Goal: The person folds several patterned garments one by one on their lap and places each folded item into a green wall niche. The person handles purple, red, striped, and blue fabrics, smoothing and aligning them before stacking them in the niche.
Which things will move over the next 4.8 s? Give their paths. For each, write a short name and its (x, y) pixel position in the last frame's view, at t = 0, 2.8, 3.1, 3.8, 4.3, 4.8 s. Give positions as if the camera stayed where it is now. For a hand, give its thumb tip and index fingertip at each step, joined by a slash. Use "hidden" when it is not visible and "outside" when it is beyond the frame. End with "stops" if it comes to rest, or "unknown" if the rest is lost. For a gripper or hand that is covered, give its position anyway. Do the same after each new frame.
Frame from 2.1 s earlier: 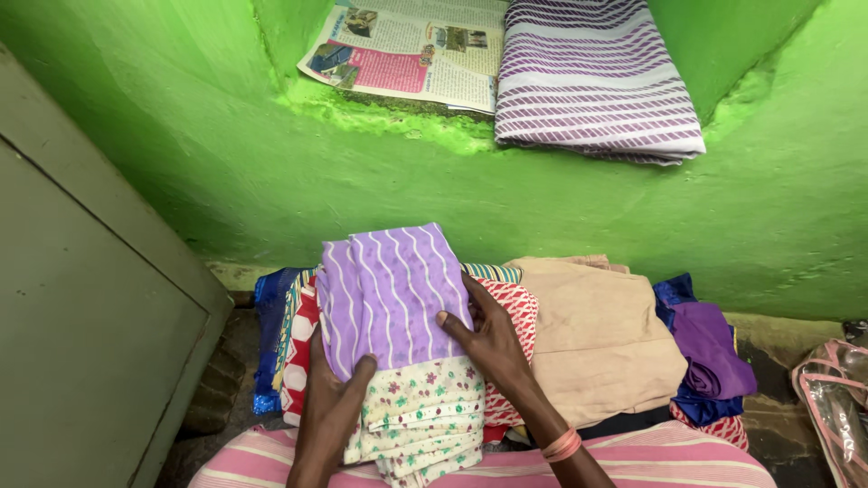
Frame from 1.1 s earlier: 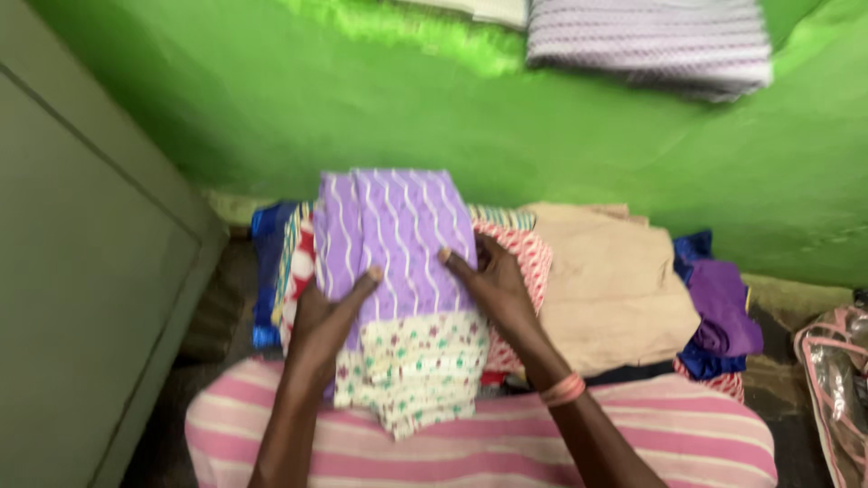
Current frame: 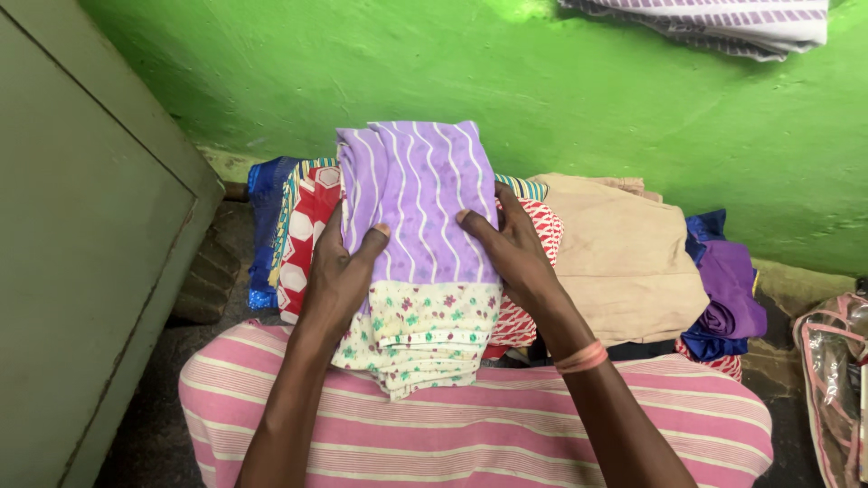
purple wavy-striped cloth with floral border: (419, 251) hidden outside outside outside outside

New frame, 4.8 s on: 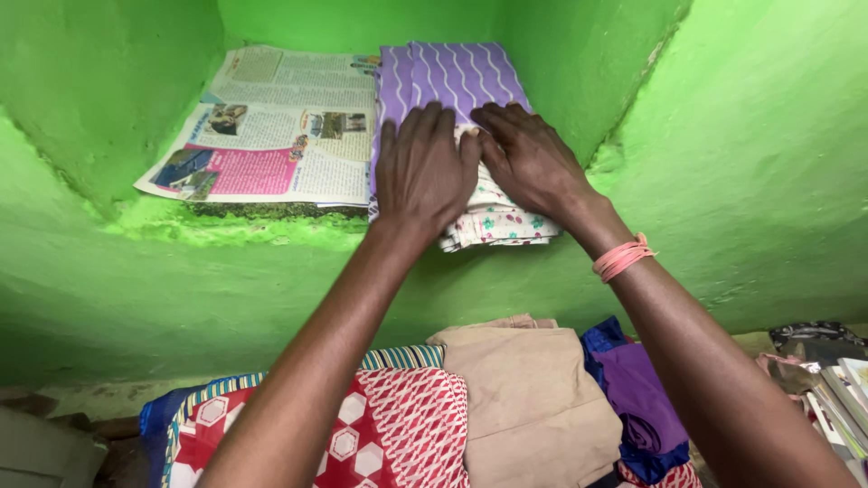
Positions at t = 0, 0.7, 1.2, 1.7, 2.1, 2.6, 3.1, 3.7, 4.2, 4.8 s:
purple wavy-striped cloth with floral border: (458, 125) (459, 135) (470, 142) (430, 289) stops
red and white hexagon-patterned cloth: (361, 436) (361, 436) (361, 436) (361, 436) (361, 436) (361, 436) (361, 436) (357, 459) (361, 450) (362, 443)
left hand: (467, 134)/(445, 108) (462, 156)/(439, 125) (441, 213)/(421, 160) (260, 433)/(237, 396) (237, 484)/(203, 452) outside/(194, 486) outside/(201, 487) outside (249, 487)/(219, 478) (256, 451)/(223, 448)
right hand: (479, 134)/(478, 110) (477, 156)/(484, 130) (469, 210)/(487, 162) (409, 402)/(424, 346) (377, 469)/(387, 415) (369, 473)/(382, 415) (362, 487)/(377, 420) (351, 475)/(369, 379) (355, 446)/(382, 386) (357, 426)/(372, 367)

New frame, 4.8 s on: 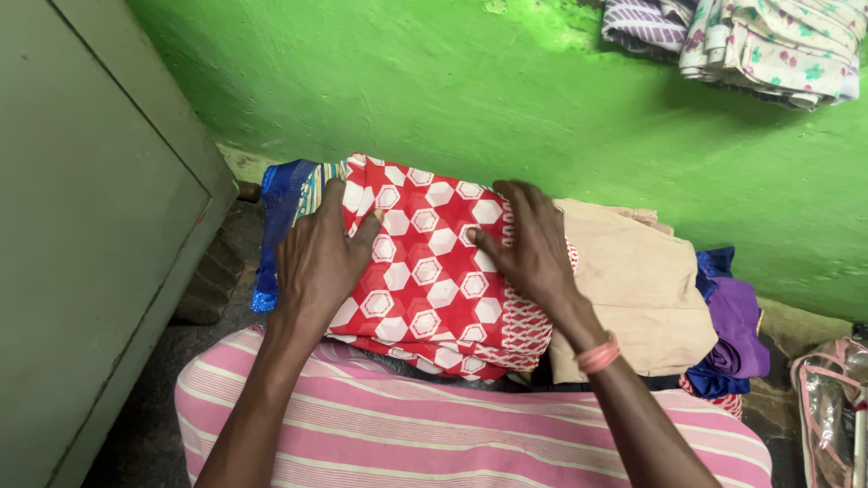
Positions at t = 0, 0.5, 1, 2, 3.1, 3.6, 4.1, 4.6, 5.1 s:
red and white hexagon-patterned cloth: (434, 268) (436, 269) (428, 274) (420, 274) (410, 274) (422, 273) (441, 275) (510, 233) (441, 253)
left hand: (377, 215)/(344, 202) (312, 243)/(284, 219) (284, 289)/(276, 279) (337, 289)/(338, 266) (324, 298)/(342, 289) (321, 300)/(338, 284) (370, 300)/(359, 263) (521, 204)/(514, 183) (377, 174)/(374, 157)
right hand: (466, 236)/(496, 187) (374, 363)/(375, 296) (378, 343)/(360, 300) (433, 259)/(425, 269) (409, 240)/(413, 212) (339, 370)/(358, 291) (377, 343)/(389, 287) (504, 274)/(514, 242) (524, 200)/(491, 192)

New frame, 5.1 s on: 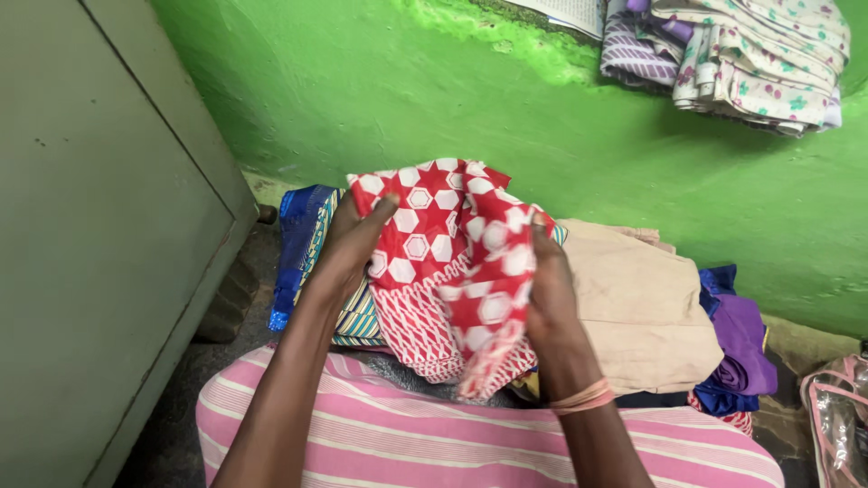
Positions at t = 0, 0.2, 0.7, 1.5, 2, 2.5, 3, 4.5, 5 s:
red and white hexagon-patterned cloth: (454, 271) (472, 270) (494, 249) (448, 285) (443, 282) (437, 274) (435, 274) (448, 279) (445, 280)
left hand: (395, 197)/(391, 181) (382, 249)/(357, 227) (377, 262)/(372, 257) (393, 295)/(350, 262) (383, 249)/(365, 232) (365, 223)/(322, 198) (413, 329)/(340, 300) (407, 301)/(360, 283) (389, 295)/(373, 276)
right hand: (533, 221)/(502, 214) (581, 219)/(550, 212) (631, 147)/(598, 146) (411, 236)/(402, 214) (493, 225)/(506, 210) (492, 237)/(516, 238) (499, 234)/(521, 239) (509, 257)/(519, 252) (503, 260)/(515, 251)

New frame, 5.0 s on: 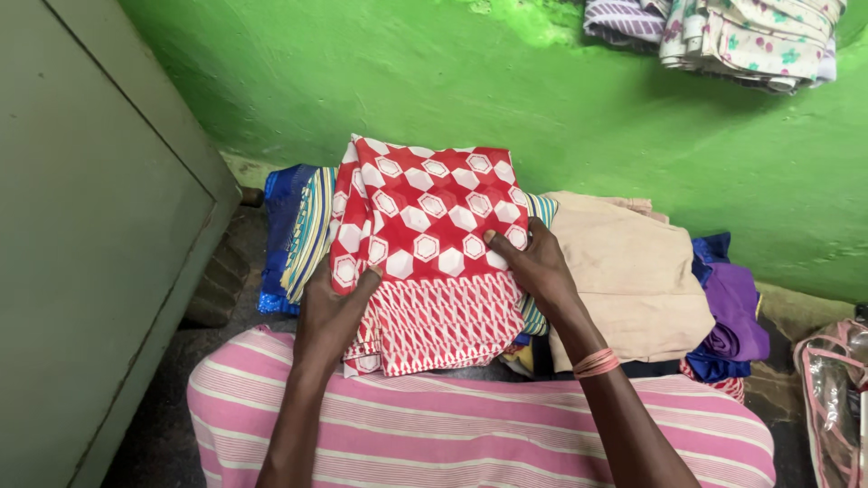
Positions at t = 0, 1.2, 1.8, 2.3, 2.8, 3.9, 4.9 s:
left hand: (374, 274)/(357, 256) (393, 286)/(381, 263) (386, 271)/(339, 243) (392, 250)/(370, 246) (400, 255)/(391, 237) (405, 256)/(400, 231) (406, 261)/(393, 238)
right hand: (489, 235)/(503, 225) (493, 192)/(487, 193) (508, 220)/(522, 214) (487, 256)/(502, 237) (488, 268)/(505, 231) (493, 274)/(516, 227) (498, 261)/(513, 238)

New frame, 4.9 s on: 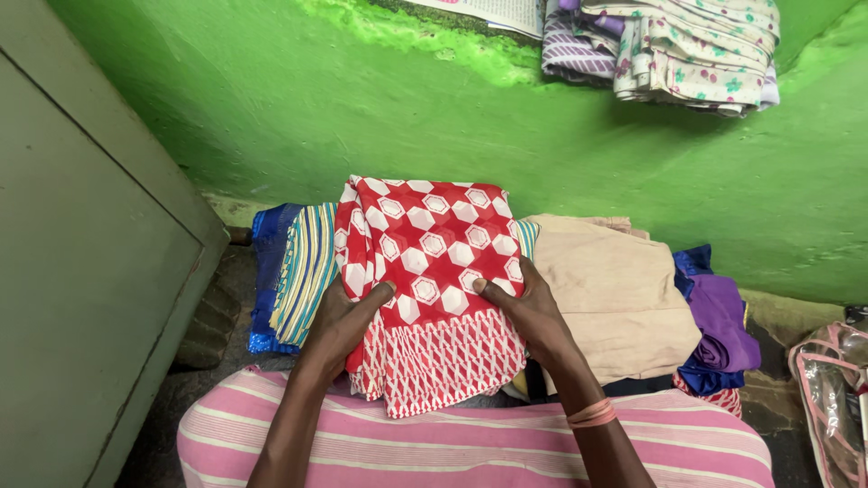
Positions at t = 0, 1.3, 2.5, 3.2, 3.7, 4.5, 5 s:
red and white hexagon-patterned cloth: (430, 291) (434, 295) (445, 304) outside outside outside outside
left hand: (390, 289)/(378, 267) (399, 286)/(376, 264) (412, 281)/(407, 255) outside outside outside outside
right hand: (479, 283)/(494, 259) (488, 273)/(483, 260) (486, 287)/(489, 245) outside outside outside outside

